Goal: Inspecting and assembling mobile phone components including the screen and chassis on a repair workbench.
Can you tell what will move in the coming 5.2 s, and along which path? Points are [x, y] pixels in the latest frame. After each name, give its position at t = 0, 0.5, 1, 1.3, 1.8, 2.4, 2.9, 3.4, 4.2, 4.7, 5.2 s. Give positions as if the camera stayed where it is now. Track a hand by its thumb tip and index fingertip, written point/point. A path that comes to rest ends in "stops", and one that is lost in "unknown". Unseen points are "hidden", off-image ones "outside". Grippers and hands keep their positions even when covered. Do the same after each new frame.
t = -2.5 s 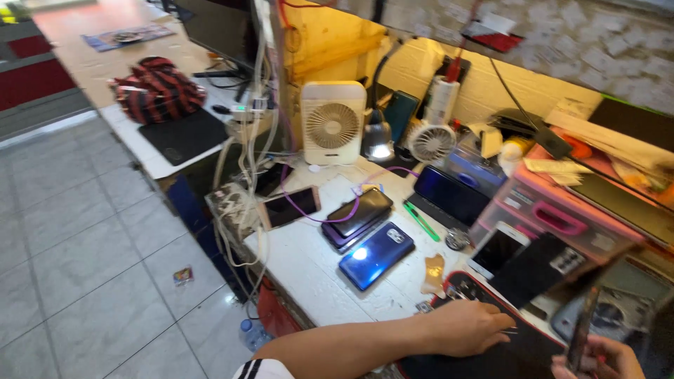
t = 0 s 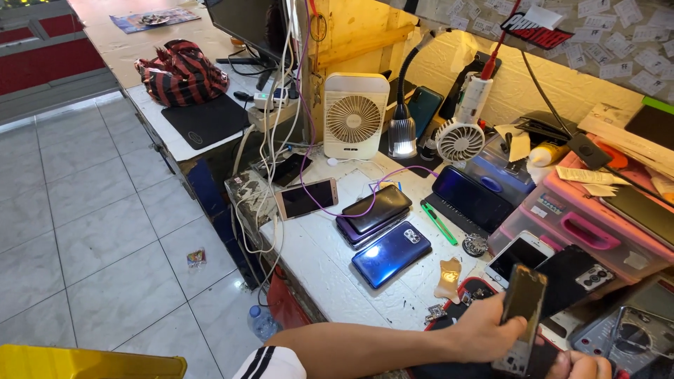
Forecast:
disassembled phone chassis with black battery: [520, 319] [508, 301] [519, 317] [528, 344] [543, 356] [514, 306] [505, 299] [506, 300] [527, 341] [531, 348] [539, 365]
left hand: [523, 319]/[530, 319] [515, 301]/[529, 300] [527, 315]/[545, 318] [537, 344]/[545, 349] [543, 362]/[541, 358] [515, 310]/[526, 311] [512, 294]/[522, 289] [513, 295]/[522, 289] [545, 334]/[553, 350] [540, 346]/[536, 364] [542, 372]/[543, 367]

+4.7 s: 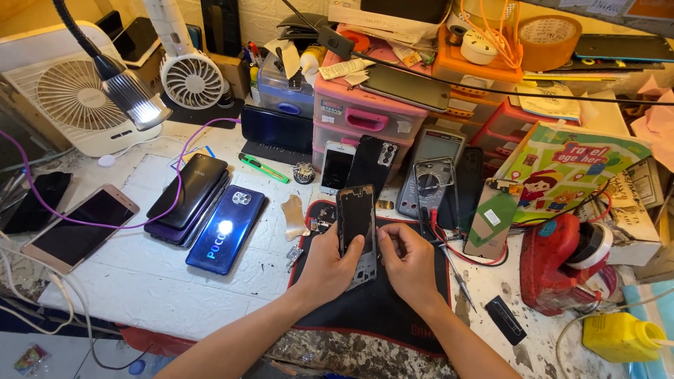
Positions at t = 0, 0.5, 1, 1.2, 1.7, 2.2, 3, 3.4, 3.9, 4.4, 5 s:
disassembled phone chassis with black battery: [358, 236] [369, 244] [367, 249] [367, 250] [352, 235] [360, 239] [357, 236] [356, 234] [362, 239] [358, 235] [392, 238]
left hand: [359, 232]/[362, 248] [372, 249]/[373, 243] [370, 250]/[374, 250] [369, 251]/[368, 253] [358, 229]/[364, 233] [363, 230]/[366, 239] [360, 230]/[361, 246] [358, 230]/[359, 246] [366, 239]/[361, 247] [365, 234]/[365, 242] [395, 243]/[393, 241]
right hand: [384, 231]/[377, 240] [388, 229]/[386, 242] [384, 230]/[380, 237] [383, 235]/[385, 238] [395, 233]/[394, 245] [382, 234]/[380, 231] [378, 238]/[373, 233] [378, 238]/[374, 234] [385, 232]/[381, 239] [382, 245]/[376, 234] [414, 221]/[416, 251]

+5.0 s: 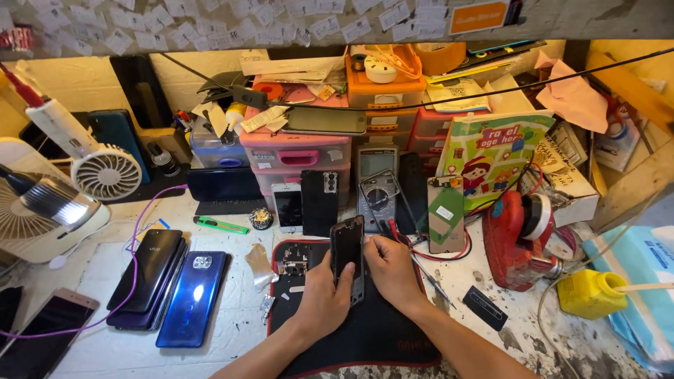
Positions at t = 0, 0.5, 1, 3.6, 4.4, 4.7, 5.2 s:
disassembled phone chassis with black battery: [349, 260] [328, 260] [335, 267] [308, 235] [293, 248] stops
left hand: [351, 264]/[351, 263] [327, 258]/[330, 251] [336, 267]/[338, 259] [307, 246]/[312, 231] [288, 242]/[299, 236] [289, 246]/[296, 237] [297, 249]/[303, 250]
right hand: [365, 237]/[375, 265] [350, 270]/[348, 261] [354, 256]/[357, 269] [309, 249]/[307, 245] [341, 261]/[337, 267] [338, 267]/[334, 265] [332, 263]/[335, 263]

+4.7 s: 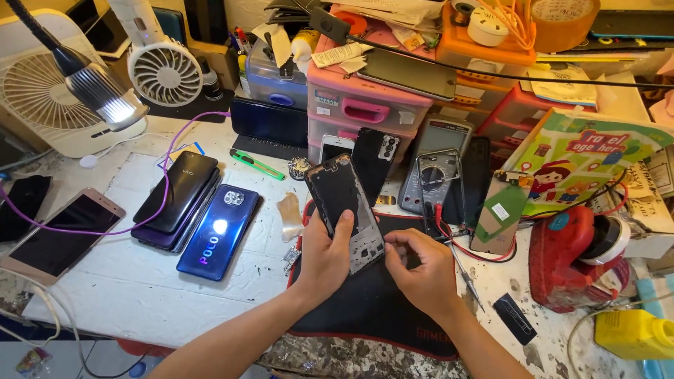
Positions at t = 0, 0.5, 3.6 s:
left hand: [347, 210]/[354, 203] [352, 216]/[355, 218] [349, 213]/[348, 217]

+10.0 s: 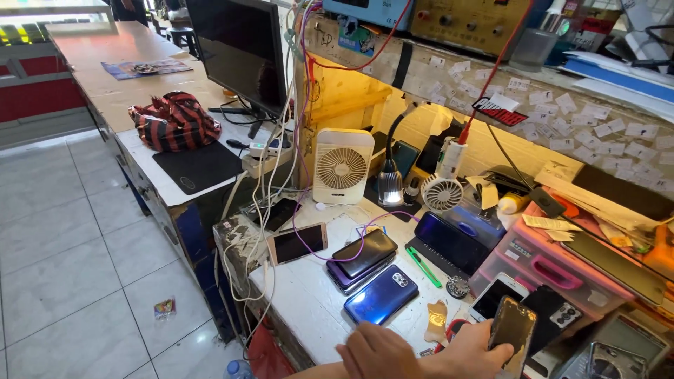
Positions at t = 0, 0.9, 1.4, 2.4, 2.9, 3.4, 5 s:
disassembled phone chassis with black battery: [510, 341] [493, 337] [505, 350] [510, 341] [514, 348] [516, 358] [493, 355]
left hand: [514, 344]/[512, 340] [501, 338]/[497, 331] [512, 347]/[504, 338] [515, 346]/[512, 337] [518, 354]/[512, 347] [520, 362]/[517, 357] [497, 356]/[487, 345]
right hand: [336, 358]/[332, 334] [507, 370]/[508, 369] [524, 376]/outside unknown

